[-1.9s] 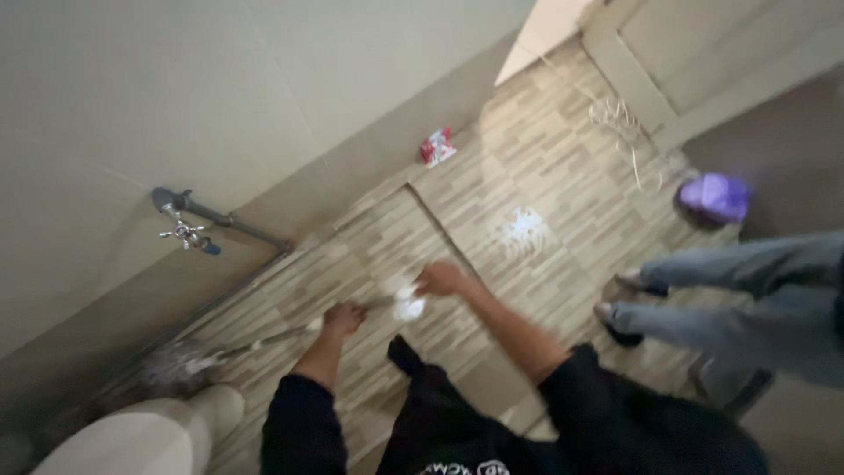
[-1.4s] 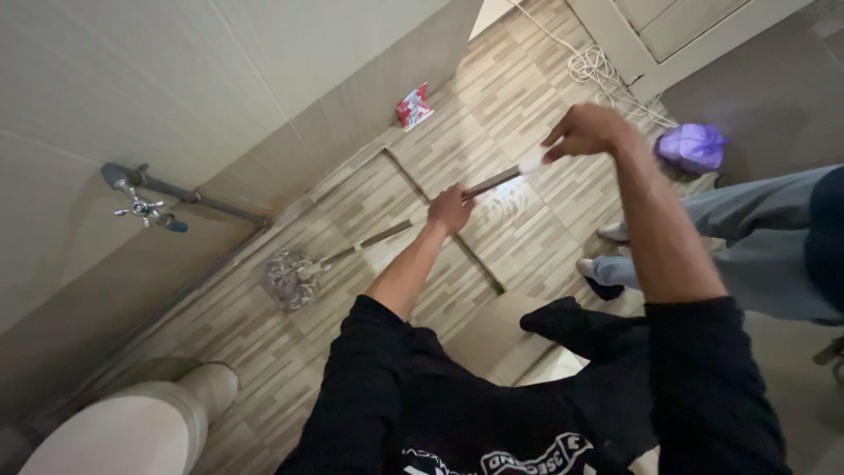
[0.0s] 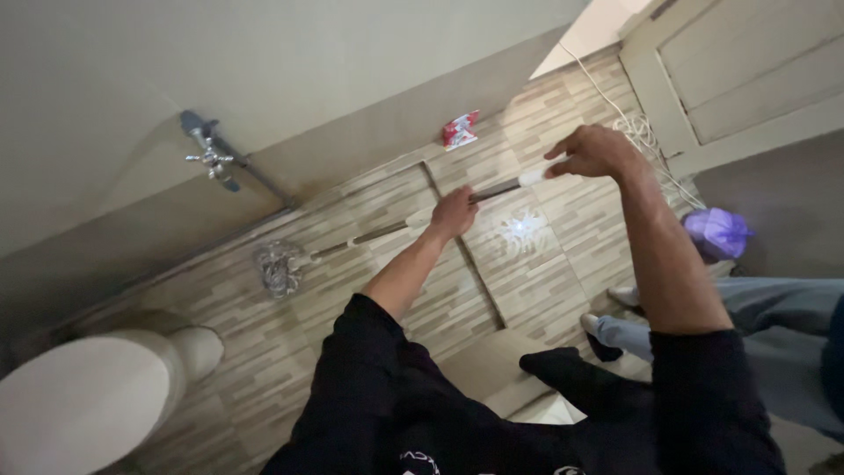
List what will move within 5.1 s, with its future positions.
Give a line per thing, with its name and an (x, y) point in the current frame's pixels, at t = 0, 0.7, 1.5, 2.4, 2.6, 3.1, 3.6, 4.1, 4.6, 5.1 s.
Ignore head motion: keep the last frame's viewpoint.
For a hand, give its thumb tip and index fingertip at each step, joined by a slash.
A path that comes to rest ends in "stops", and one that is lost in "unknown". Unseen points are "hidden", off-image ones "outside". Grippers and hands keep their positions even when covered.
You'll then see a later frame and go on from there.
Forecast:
string mop with metal handle: (402, 226) (246, 286) (350, 235) (301, 247) (365, 227) (319, 244) (198, 291) (368, 223) (364, 239) (184, 297)
left hand: (476, 208)/(469, 200) (327, 282)/(322, 273) (426, 220)/(423, 210) (378, 228)/(376, 223) (448, 203)/(444, 199) (396, 228)/(396, 221) (271, 273)/(261, 261) (449, 198)/(450, 197) (446, 228)/(446, 225) (266, 267)/(256, 261)
right hand: (545, 180)/(550, 161) (379, 279)/(375, 263) (487, 193)/(484, 181) (431, 209)/(426, 195) (511, 179)/(506, 167) (454, 211)/(450, 200) (318, 265)/(315, 250) (516, 177)/(510, 163) (506, 211)/(503, 199) (309, 259)/(307, 247)

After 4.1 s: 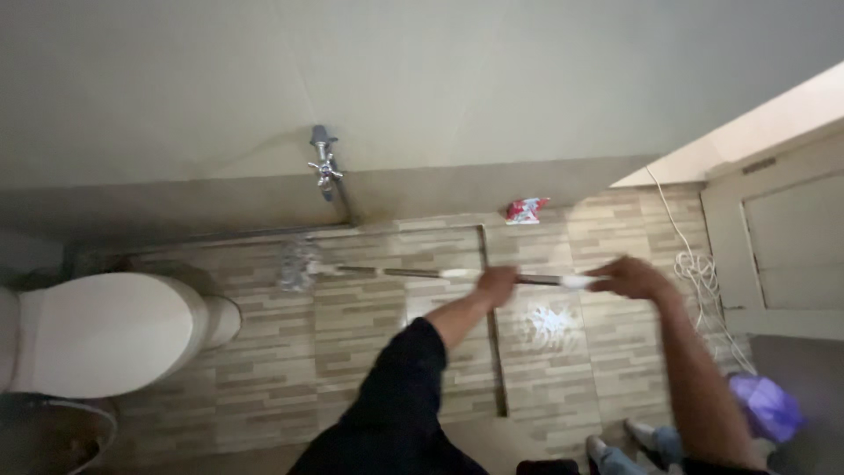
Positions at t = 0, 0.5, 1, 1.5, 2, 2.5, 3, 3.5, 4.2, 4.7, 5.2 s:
string mop with metal handle: (433, 273) (422, 286) (250, 272) (258, 285) (395, 283) (265, 280) (178, 296) (343, 269) (330, 255) (280, 274) (468, 275)
left hand: (516, 282)/(516, 281) (502, 308)/(501, 305) (327, 275)/(321, 265) (350, 287)/(358, 278) (479, 298)/(489, 289) (343, 284)/(347, 274) (267, 293)/(263, 285) (443, 275)/(440, 270) (421, 259)/(417, 255) (359, 277)/(346, 276) (530, 283)/(522, 264)
right hand: (591, 289)/(587, 274) (570, 317)/(569, 304) (370, 284)/(371, 272) (388, 287)/(390, 274) (550, 302)/(544, 288) (393, 284)/(391, 271) (300, 298)/(300, 283) (490, 270)/(486, 256) (457, 256)/(457, 240) (404, 285)/(399, 269) (647, 282)/(647, 267)

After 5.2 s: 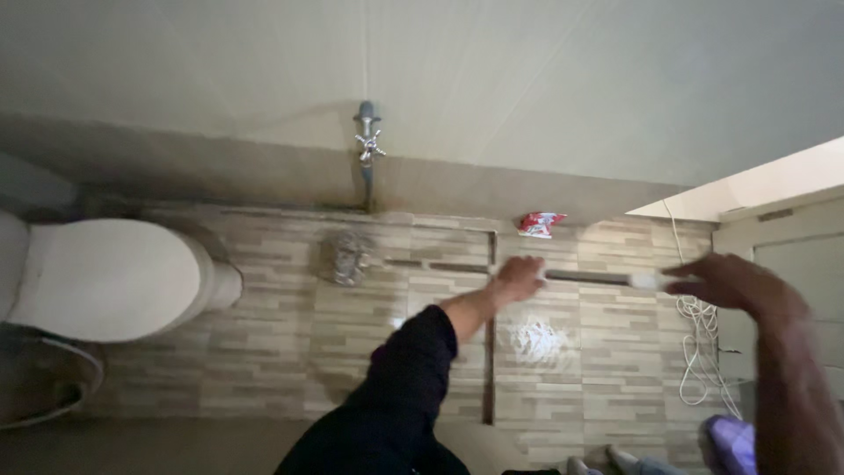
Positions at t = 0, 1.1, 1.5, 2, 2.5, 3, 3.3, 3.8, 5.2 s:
string mop with metal handle: (485, 269) (335, 266) (495, 301) (474, 306) (321, 283) (438, 278) (493, 287) (396, 273) (479, 290)
left hand: (546, 283)/(539, 264) (391, 281)/(385, 265) (563, 322)/(561, 301) (542, 332)/(536, 321) (381, 296)/(379, 282) (501, 296)/(497, 293) (563, 308)/(559, 295) (448, 296)/(447, 292) (543, 310)/(548, 306)
right hand: (669, 290)/(670, 276) (454, 302)/(455, 287) (679, 340)/(686, 331) (641, 356)/(648, 347) (440, 329)/(445, 315) (598, 318)/(609, 299) (671, 330)/(692, 309) (534, 321)/(543, 316) (657, 337)/(667, 328)

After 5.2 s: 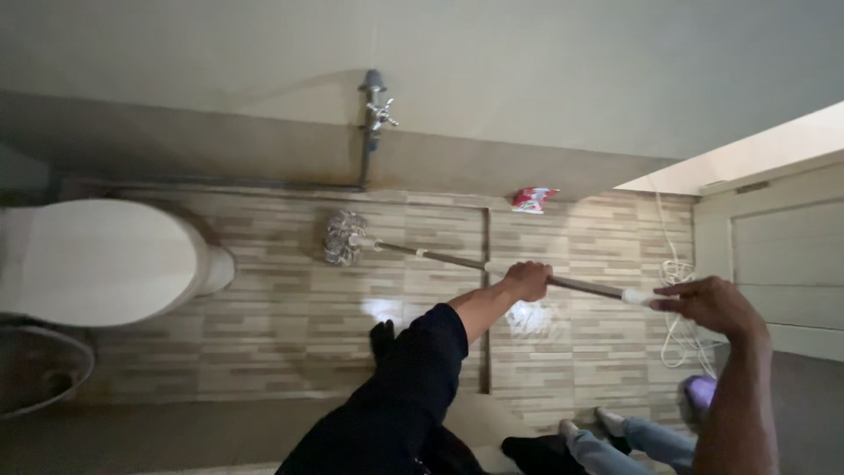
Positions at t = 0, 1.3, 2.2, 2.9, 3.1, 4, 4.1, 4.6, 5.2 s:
string mop with metal handle: (477, 265) (516, 261) (351, 252) (552, 268) (526, 260) (344, 250) (396, 255) (643, 283) (529, 268)
left hand: (539, 283)/(544, 279) (591, 285)/(586, 276) (417, 268)/(413, 254) (627, 296)/(631, 287) (598, 283)/(598, 279) (416, 265)/(406, 245) (467, 264)/(461, 257) (723, 321)/(718, 304) (596, 302)/(591, 292)
right hand: (654, 304)/(661, 295) (709, 304)/(706, 294) (490, 287)/(489, 270) (761, 326)/(758, 314) (719, 307)/(720, 295) (476, 283)/(476, 267) (535, 281)/(536, 270) outside (712, 331)/(714, 321)

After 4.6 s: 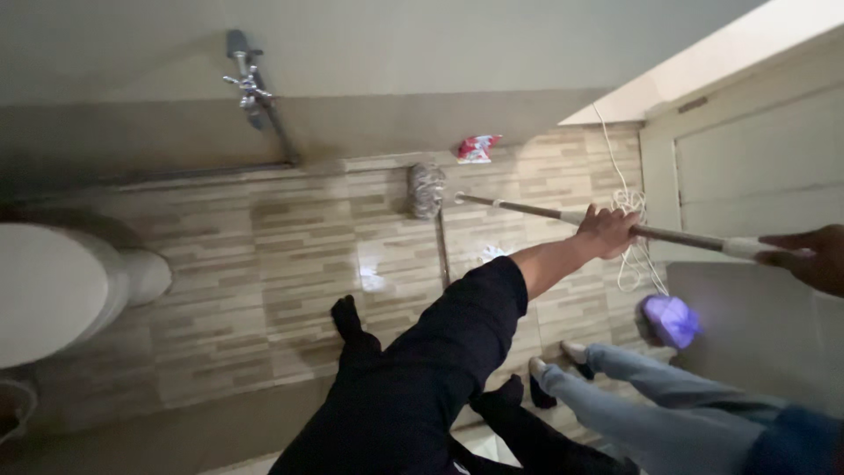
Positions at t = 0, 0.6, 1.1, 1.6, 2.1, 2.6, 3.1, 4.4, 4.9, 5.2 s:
string mop with metal handle: (557, 214) (441, 217) (274, 233) (342, 232) (492, 250) (350, 224) (360, 246) (325, 218) (114, 239) (149, 228)
left hand: (631, 240)/(626, 223) (513, 240)/(509, 231) (344, 246)/(342, 239) (418, 241)/(408, 236) (554, 266)/(563, 258) (408, 230)/(416, 216) (418, 253)/(424, 241) (389, 229)/(388, 209) (202, 255)/(193, 246) (236, 235)/(232, 220)
right hand: (740, 260)/(745, 245) (609, 252)/(614, 242) (408, 262)/(412, 249) (490, 247)/(493, 234) (680, 285)/(688, 280) (501, 231)/(507, 215) (508, 275)/(512, 264) (474, 236)/(474, 221) (256, 265)/(260, 248) (294, 243)/(293, 225)

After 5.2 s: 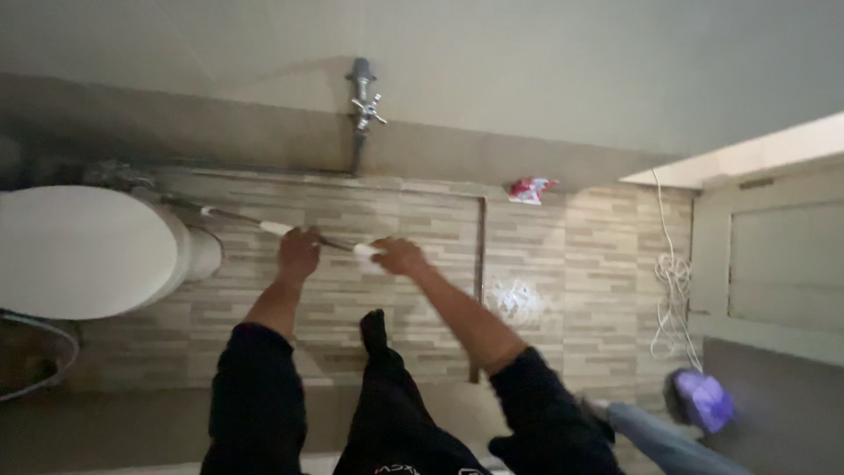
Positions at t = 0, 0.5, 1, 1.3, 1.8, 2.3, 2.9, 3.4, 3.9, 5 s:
string mop with metal handle: (252, 222) (494, 251) (542, 278) (487, 264) (280, 226) (239, 208) (538, 246) (666, 272) (463, 234) (527, 234)
left hand: (321, 241)/(320, 227) (573, 274)/(575, 269) (619, 320)/(624, 309) (556, 299)/(557, 287) (345, 245)/(345, 234) (309, 231)/(304, 215) (601, 261)/(603, 255) (747, 298)/(756, 296) (529, 246)/(532, 242) (567, 236)/(575, 226)
right hand: (371, 259)/(372, 242) (675, 300)/(668, 284) (731, 363)/(736, 351) (648, 331)/(653, 321) (397, 266)/(405, 258) (352, 239)/(348, 226) (696, 272)/(681, 260) outside (617, 262)/(608, 243) (689, 244)/(672, 230)

